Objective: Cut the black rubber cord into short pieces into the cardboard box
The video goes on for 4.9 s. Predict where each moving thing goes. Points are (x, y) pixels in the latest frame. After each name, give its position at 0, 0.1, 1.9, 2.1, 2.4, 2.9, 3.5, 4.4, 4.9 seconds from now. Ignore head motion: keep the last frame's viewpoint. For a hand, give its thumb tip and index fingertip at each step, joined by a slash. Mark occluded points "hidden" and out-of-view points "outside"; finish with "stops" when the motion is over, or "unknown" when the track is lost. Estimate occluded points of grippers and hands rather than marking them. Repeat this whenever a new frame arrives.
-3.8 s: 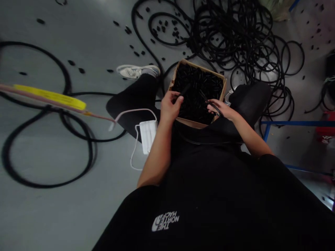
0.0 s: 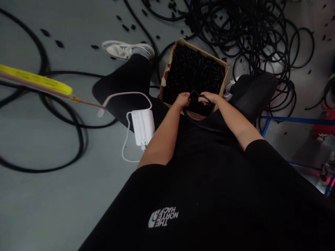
black-handled scissors: (200, 96) (199, 97) (200, 96) (201, 94) (202, 93) (198, 93) (200, 95) (201, 93) (212, 115)
long black rubber cord: (198, 125) (198, 126) (198, 124) (198, 124) (198, 124) (197, 123) (197, 123) (197, 118) (193, 114)
left hand: (192, 94)/(191, 96) (194, 95)/(193, 97) (194, 100)/(192, 96) (194, 99)/(191, 95) (193, 96)/(189, 93) (196, 94)/(190, 93) (194, 95)/(191, 95) (184, 86)/(184, 89) (162, 84)/(164, 85)
right hand: (198, 102)/(199, 100) (197, 103)/(198, 102) (199, 100)/(201, 100) (199, 99)/(201, 99) (199, 98)/(201, 97) (196, 97)/(197, 98) (197, 98)/(199, 98) (196, 96)/(198, 97) (209, 126)/(206, 120)

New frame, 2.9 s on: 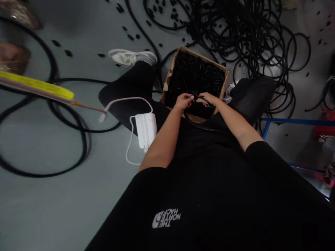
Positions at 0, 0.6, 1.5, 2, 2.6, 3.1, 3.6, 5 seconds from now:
black-handled scissors: (199, 97) (201, 99) (202, 97) (213, 117) (216, 92) (205, 96) stops
long black rubber cord: (198, 125) (198, 126) (198, 121) (194, 117) (199, 120) (199, 125) stops
left hand: (197, 97)/(192, 96) (195, 98)/(192, 98) (186, 90)/(185, 93) (165, 89)/(166, 90) (189, 84)/(184, 90) (201, 93)/(196, 97) (201, 97)/(195, 103) (202, 96)/(194, 98)
right hand: (197, 101)/(198, 101) (198, 102)/(200, 102) (197, 100)/(199, 101) (210, 128)/(207, 123) (212, 101)/(211, 98) (202, 100)/(203, 101) stops

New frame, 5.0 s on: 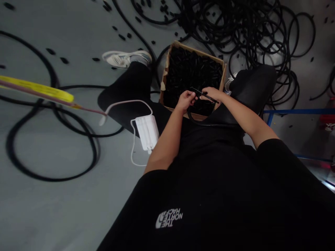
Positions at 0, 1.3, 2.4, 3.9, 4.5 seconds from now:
left hand: (201, 93)/(193, 95) (193, 91)/(191, 90) (198, 93)/(193, 94) stops

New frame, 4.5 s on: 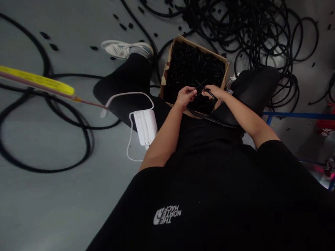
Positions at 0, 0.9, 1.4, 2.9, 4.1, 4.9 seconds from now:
left hand: (200, 90)/(194, 90) (195, 88)/(191, 91) (202, 91)/(195, 91) (201, 92)/(194, 90) (194, 83)/(191, 85) (179, 69)/(185, 73)

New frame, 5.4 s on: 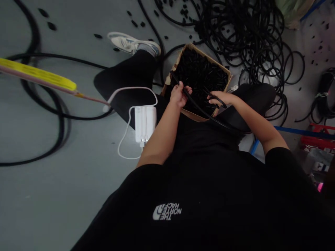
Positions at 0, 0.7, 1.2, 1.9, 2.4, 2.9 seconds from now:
long black rubber cord: (203, 112) (203, 123) (200, 124) (198, 125) (197, 125) (200, 125)
left hand: (180, 72)/(181, 83) (203, 90)/(195, 92) (204, 95)/(197, 96) (203, 96)/(197, 97) stops

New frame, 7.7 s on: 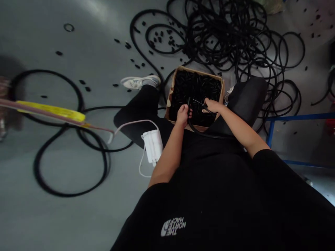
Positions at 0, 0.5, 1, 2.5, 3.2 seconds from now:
left hand: (191, 100)/(189, 106) (198, 105)/(194, 109) (200, 105)/(194, 109) (200, 107)/(192, 109) (197, 105)/(194, 110)

